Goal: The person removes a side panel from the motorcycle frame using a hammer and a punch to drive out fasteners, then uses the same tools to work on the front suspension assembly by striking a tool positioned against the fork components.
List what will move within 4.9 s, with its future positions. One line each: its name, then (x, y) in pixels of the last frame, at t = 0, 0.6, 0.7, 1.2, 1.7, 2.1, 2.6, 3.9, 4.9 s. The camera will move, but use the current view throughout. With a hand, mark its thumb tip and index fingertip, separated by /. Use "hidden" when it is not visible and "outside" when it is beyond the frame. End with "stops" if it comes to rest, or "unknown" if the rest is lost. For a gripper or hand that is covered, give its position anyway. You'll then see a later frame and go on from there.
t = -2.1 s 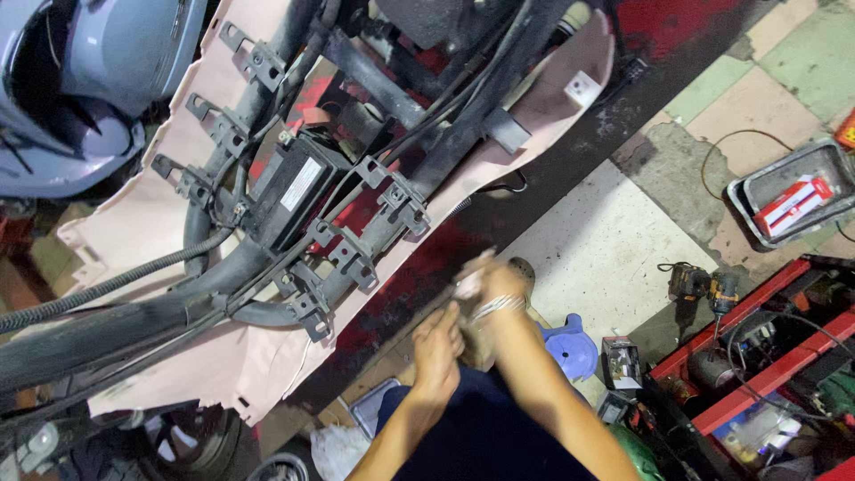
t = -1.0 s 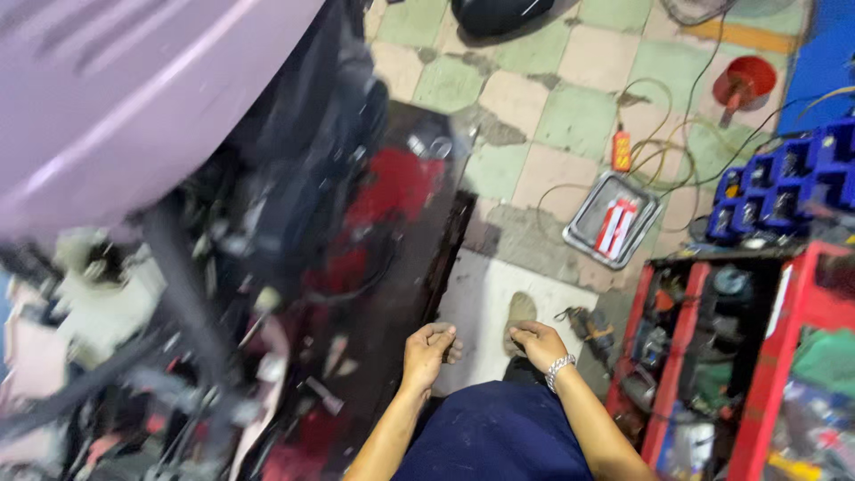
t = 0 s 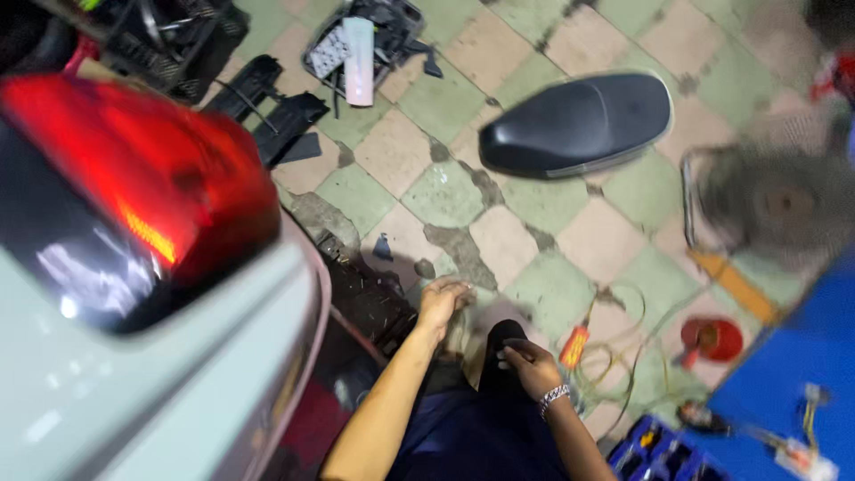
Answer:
left hand: (463, 288)/(467, 281) (395, 55)/(400, 54) (384, 40)/(389, 40) (444, 255)/(448, 247) outside/(429, 469) outside outside outside outside
right hand: (508, 351)/(504, 345) (554, 176)/(551, 181) (562, 163)/(557, 169) (492, 180)/(487, 177) (446, 433)/(437, 427) outside outside outside outside

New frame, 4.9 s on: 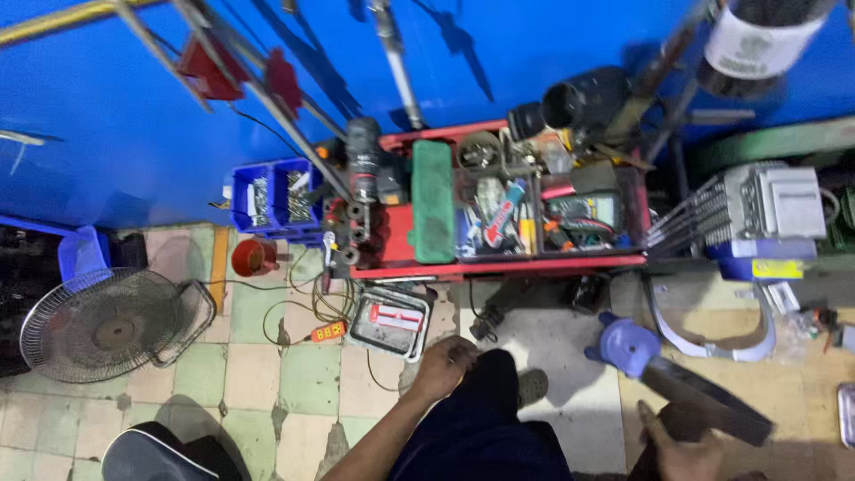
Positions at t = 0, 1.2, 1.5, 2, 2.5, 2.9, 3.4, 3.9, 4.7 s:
heavy steel hammer: (695, 405) (544, 459) outside outside outside outside outside outside outside
impact screwdriver (punch): hidden hidden (610, 342) outside outside outside outside outside outside
left hand: (467, 357)/(473, 352) (455, 251)/(445, 250) (627, 376)/(607, 360) outside outside outside outside outside outside
right hand: (642, 408)/(660, 403) (511, 479)/outside outside outside outside outside outside outside outside

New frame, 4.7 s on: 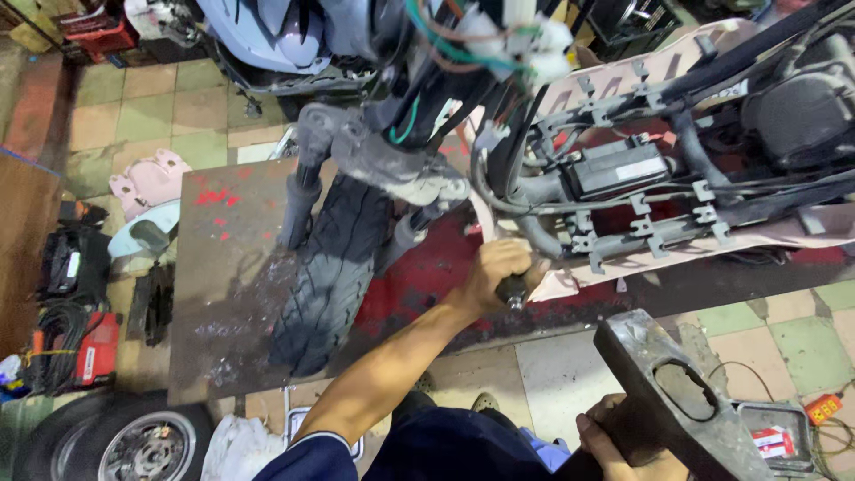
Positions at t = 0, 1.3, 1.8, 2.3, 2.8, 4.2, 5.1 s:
heavy steel hammer: (661, 408) (718, 339) (675, 352) (591, 366) (544, 360) (653, 394) (573, 417)
impact screwdriver (punch): (513, 290) (538, 325) (493, 296) (488, 282) (489, 266) (454, 299) (521, 303)
left hand: (545, 261)/(515, 273) (577, 309)/(550, 303) (504, 280)/(506, 262) (502, 265)/(502, 251) (494, 263)/(502, 254) (488, 292)/(477, 300) (553, 306)/(529, 299)
right hand: (584, 423)/(605, 410) (649, 370)/(658, 366) (616, 386)/(626, 377) (554, 397)/(567, 385) (525, 396)/(531, 385) (589, 415)/(599, 409) (546, 417)/(559, 410)

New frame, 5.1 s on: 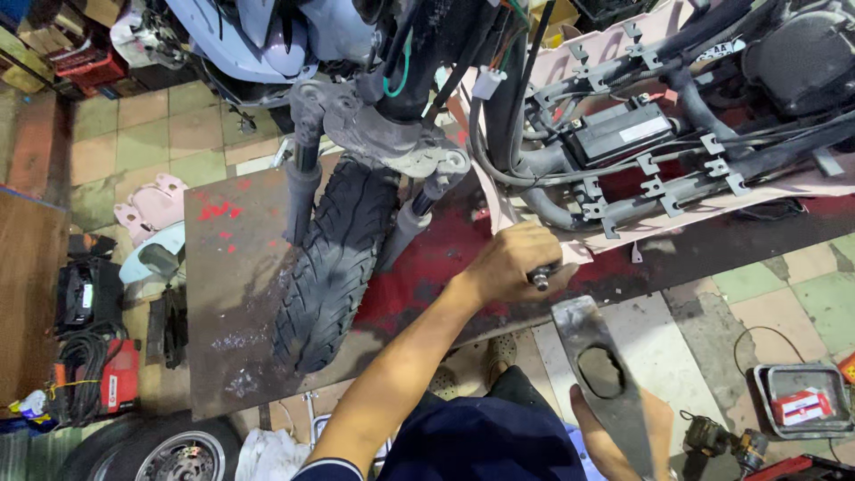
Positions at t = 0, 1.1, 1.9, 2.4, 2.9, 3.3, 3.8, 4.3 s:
heavy steel hammer: (604, 387) (573, 387) (577, 349) (608, 360) (637, 337) (637, 357) (671, 355) (644, 341)
impact screwdriver (punch): (538, 273) (533, 258) (501, 205) (473, 225) (469, 214) (452, 243) (492, 210) (479, 263)
left hand: (573, 272)/(547, 268) (566, 261)/(545, 257) (519, 237)/(508, 232) (474, 229)/(465, 230) (465, 234)/(457, 231) (467, 243)/(445, 243) (494, 232)/(481, 232) (482, 274)/(470, 260)
right hand: (576, 390)/(589, 382) (552, 397)/(560, 380) (557, 393)/(564, 395) (584, 395)/(590, 401) (616, 390)/(623, 391) (624, 398)/(636, 400) (654, 415)/(662, 416) (625, 396)/(628, 396)

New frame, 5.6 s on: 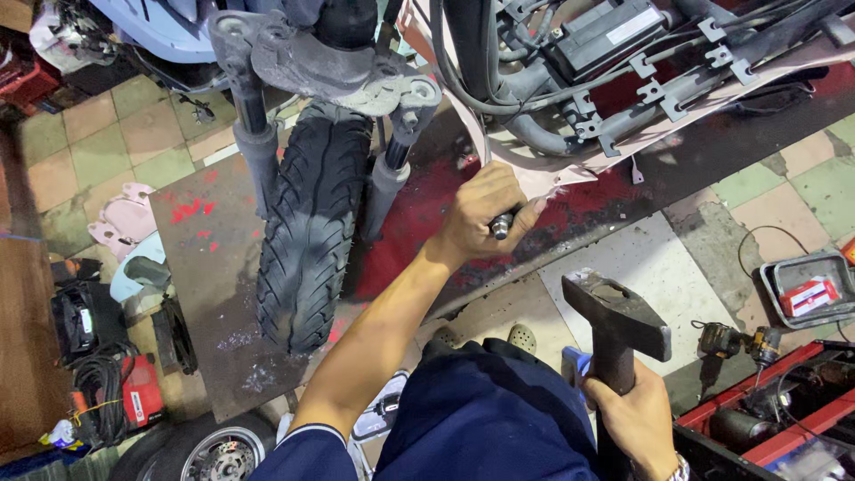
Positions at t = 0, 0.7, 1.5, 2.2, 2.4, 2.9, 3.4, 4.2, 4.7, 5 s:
heavy steel hammer: (615, 334) (482, 301) (445, 275) (418, 280) (446, 207) (462, 250) (454, 372) (441, 287) (436, 274) (427, 271)
impact screwdriver (punch): (501, 223) (453, 174) (455, 167) (449, 156) (458, 164) (469, 155) (431, 163) (457, 148) stops
left hand: (541, 201)/(518, 209) (497, 143)/(482, 157) (493, 133)/(467, 138) (480, 124)/(464, 134) (481, 131)/(466, 141) (491, 131)/(473, 147) (466, 114)/(448, 140) (490, 113)/(469, 132) stops
right hand: (590, 383)/(596, 379) (519, 343)/(521, 294) (474, 310)/(504, 281) (475, 316)/(499, 279) (483, 275)/(502, 248) (488, 305)/(507, 286) (496, 407)/(502, 375) (483, 342)/(506, 314) (469, 333)/(483, 294) (463, 329)/(478, 294)

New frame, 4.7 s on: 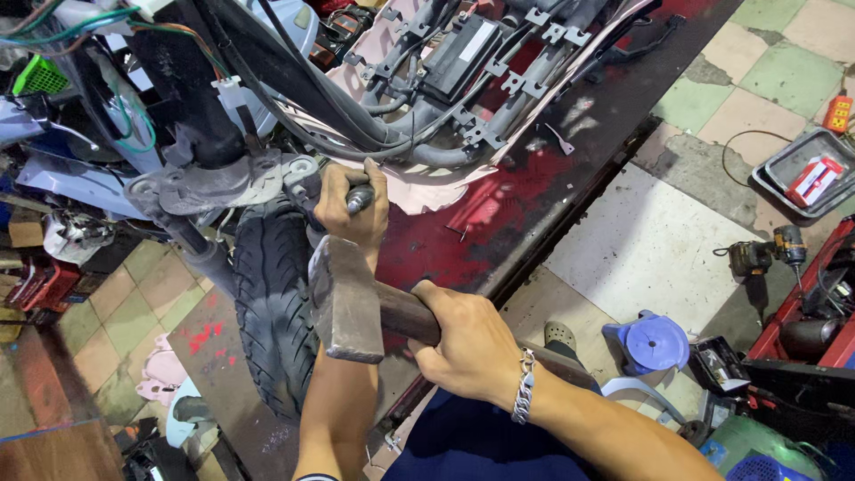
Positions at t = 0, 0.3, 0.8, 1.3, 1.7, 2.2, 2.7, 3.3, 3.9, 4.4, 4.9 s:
heavy steel hammer: (367, 305) (360, 305) (381, 279) (443, 264) (506, 262) (545, 227) (609, 158) (592, 144) (579, 63) (572, 48) (560, 89)
impact screwdriver (punch): (358, 198) (358, 199) (384, 218) (409, 224) (429, 260) (435, 259) (552, 135) (513, 73) (497, 53) (501, 69) (476, 94)
left hand: (371, 159)/(362, 180) (370, 160)/(361, 180) (390, 193)/(377, 204) (425, 231)/(419, 225) (448, 227)/(430, 244) (456, 235)/(436, 236) (560, 125)/(553, 115) (495, 55)/(493, 61) (483, 30)/(479, 52) (488, 43)/(489, 68) (477, 72)/(466, 84)
right hand: (415, 343)/(415, 305) (409, 341)/(412, 307) (413, 314)/(421, 284) (466, 309)/(468, 284) (517, 310)/(533, 300) (554, 276)/(559, 258) (630, 192)/(625, 183) (627, 168)/(610, 159) (622, 96)/(622, 90) (607, 93)/(603, 89) (606, 100)/(585, 97)

